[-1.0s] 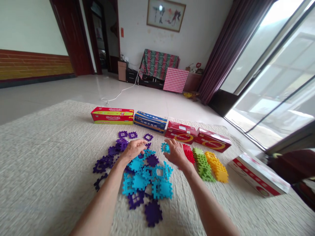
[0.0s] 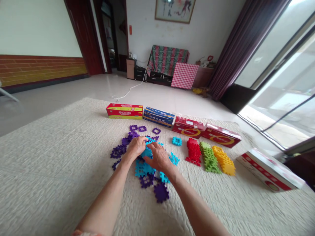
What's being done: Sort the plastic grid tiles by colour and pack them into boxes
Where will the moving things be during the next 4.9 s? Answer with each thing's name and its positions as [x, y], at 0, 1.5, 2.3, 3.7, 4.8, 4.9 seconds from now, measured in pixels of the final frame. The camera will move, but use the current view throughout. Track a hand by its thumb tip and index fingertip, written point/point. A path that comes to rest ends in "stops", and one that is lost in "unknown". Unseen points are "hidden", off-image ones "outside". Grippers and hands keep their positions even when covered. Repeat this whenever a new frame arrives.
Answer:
cyan solid square tile: [147, 152] [165, 148] [178, 140] stops
cyan solid square tile: [143, 168] [143, 168] [143, 168] [147, 166] [164, 148] [166, 151]
left hand: [144, 142]/[149, 140] [163, 144]/[163, 142] [153, 138]/[154, 136] [147, 137]/[150, 136] [163, 145]/[162, 139] [164, 147]/[163, 140]
right hand: [146, 157]/[146, 147] [167, 155]/[165, 144] [178, 143]/[177, 136] [147, 172]/[145, 161] [164, 155]/[166, 145] [164, 156]/[165, 147]

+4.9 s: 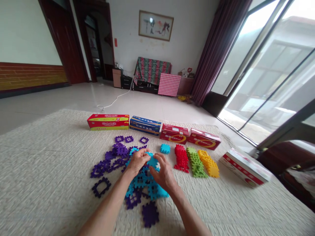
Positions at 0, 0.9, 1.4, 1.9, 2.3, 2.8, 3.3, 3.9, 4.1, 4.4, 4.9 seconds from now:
cyan solid square tile: [154, 161] [163, 149] [164, 148] [164, 148] [164, 148] hidden hidden hidden hidden hidden hidden
cyan window grid tile: hidden [138, 157] [140, 156] [139, 156] [140, 159] [164, 147] [166, 146] [166, 146] [166, 146] [166, 146] hidden
cyan open-frame square tile: hidden hidden hidden hidden hidden [158, 174] [158, 174] [163, 178] [164, 184] [162, 175] [165, 150]
left hand: [151, 157]/[151, 150] [133, 147]/[134, 144] [135, 155]/[137, 152] [133, 156]/[137, 150] [136, 156]/[139, 149] [135, 151]/[137, 147] [133, 150]/[136, 146] [161, 195]/[162, 180] [160, 195]/[161, 180] [160, 184]/[161, 179] [159, 174]/[161, 175]
right hand: [152, 167]/[153, 157] [163, 153]/[161, 147] [143, 162]/[140, 154] [144, 163]/[140, 155] [142, 165]/[137, 155] [165, 150]/[163, 143] [164, 156]/[160, 151] [167, 182]/[162, 176] [167, 196]/[161, 187] [169, 184]/[163, 183] [170, 155]/[166, 151]

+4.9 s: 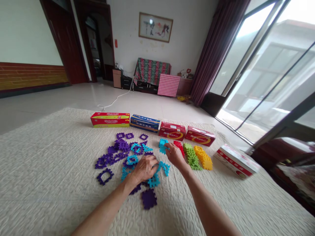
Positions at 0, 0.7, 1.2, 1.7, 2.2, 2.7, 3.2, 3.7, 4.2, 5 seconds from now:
cyan open-frame square tile: hidden hidden [155, 164] [153, 161] [157, 158] [155, 159] [158, 157] [163, 145] [163, 143] [163, 143]
left hand: [157, 166]/[159, 167] [159, 164]/[161, 166] [151, 159]/[154, 161] [148, 158]/[154, 158] [145, 155]/[152, 157] [152, 157]/[151, 162] [153, 155]/[153, 159] [150, 153]/[153, 152] [146, 152]/[149, 151] [144, 155]/[147, 154]
right hand: [168, 150]/[164, 146] [166, 147]/[163, 143] [163, 164]/[157, 160] [160, 165]/[156, 163] [162, 156]/[160, 158] [159, 165]/[157, 153] [161, 162]/[159, 150] [166, 153]/[163, 144] [160, 160]/[157, 156] [149, 168]/[146, 158]

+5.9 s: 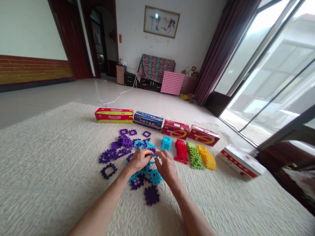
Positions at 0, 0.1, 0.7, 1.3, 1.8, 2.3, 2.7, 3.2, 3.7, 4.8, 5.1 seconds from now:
cyan square grid tile: [154, 156] [155, 156] [166, 146] [166, 142] [166, 142] [166, 142] hidden hidden hidden hidden hidden
cyan round-hole square tile: [156, 177] [156, 177] [156, 177] [156, 177] [155, 177] [157, 175] [166, 148] [166, 143] [166, 143] [166, 143] hidden
cyan round-hole square tile: [140, 144] [140, 144] hidden hidden hidden hidden hidden hidden [141, 145] [143, 135] [163, 140]
left hand: [150, 156]/[155, 154] [152, 157]/[157, 155] [145, 149]/[149, 148] [143, 149]/[147, 148] [144, 151]/[148, 150] [144, 151]/[148, 150] [144, 150]/[148, 149] [135, 145]/[139, 143] [136, 148]/[139, 145] [136, 148]/[139, 148] [136, 147]/[141, 146]
right hand: [158, 158]/[154, 154] [158, 159]/[155, 155] [170, 148]/[169, 146] [161, 161]/[158, 159] [160, 173]/[153, 171] [162, 173]/[157, 170] [172, 152]/[169, 150] [172, 150]/[170, 146] [147, 144]/[143, 142] [145, 133]/[145, 132] [165, 138]/[166, 137]

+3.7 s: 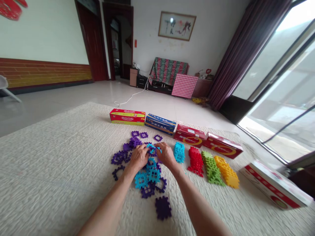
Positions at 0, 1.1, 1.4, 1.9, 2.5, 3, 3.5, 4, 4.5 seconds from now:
cyan round-hole square tile: [152, 149] [155, 139] [175, 146] [179, 149] [179, 149] [179, 149] [179, 149] [179, 149] hidden
cyan window grid tile: [154, 175] [154, 175] [154, 175] [154, 175] [154, 175] [154, 175] [155, 173] [158, 167] [173, 161]
left hand: [147, 153]/[150, 149] [147, 152]/[150, 153] [148, 151]/[152, 151] [148, 151]/[152, 151] [147, 150]/[151, 150] [150, 158]/[154, 159] [150, 163]/[152, 163] [153, 164]/[156, 163] [153, 164]/[155, 164]
right hand: [159, 150]/[155, 147] [158, 137]/[157, 136] [178, 145]/[179, 144] [184, 158]/[183, 157] [183, 158]/[184, 155] [160, 180]/[157, 172] [160, 181]/[157, 171] [166, 172]/[164, 162] [179, 163]/[177, 157]

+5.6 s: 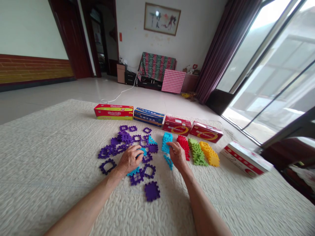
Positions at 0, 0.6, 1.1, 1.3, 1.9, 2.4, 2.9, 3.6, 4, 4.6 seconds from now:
cyan window grid tile: [166, 147] [167, 139] [167, 139] hidden hidden hidden hidden hidden hidden hidden
cyan round-hole square tile: [143, 153] [142, 150] [159, 147] [168, 148] [167, 159] [166, 148] [165, 145] stops
cyan window grid tile: [134, 171] [134, 171] [134, 171] [134, 171] [134, 171] [134, 171] [134, 171] [132, 166] [132, 165] [140, 155]
left hand: [141, 154]/[144, 154] [141, 154]/[145, 144] [146, 154]/[148, 146] [143, 153]/[146, 148] [142, 153]/[146, 150] [139, 150]/[143, 148] [130, 144]/[134, 141] [132, 153]/[136, 151] [131, 149]/[135, 147] [139, 153]/[145, 151]
right hand: [171, 147]/[166, 144] [162, 151]/[158, 146] [162, 149]/[159, 147] [173, 149]/[170, 147] [171, 155]/[169, 157] [170, 151]/[167, 147] [165, 149]/[163, 144] [138, 164]/[140, 164] [140, 162]/[141, 165] [149, 153]/[147, 151]

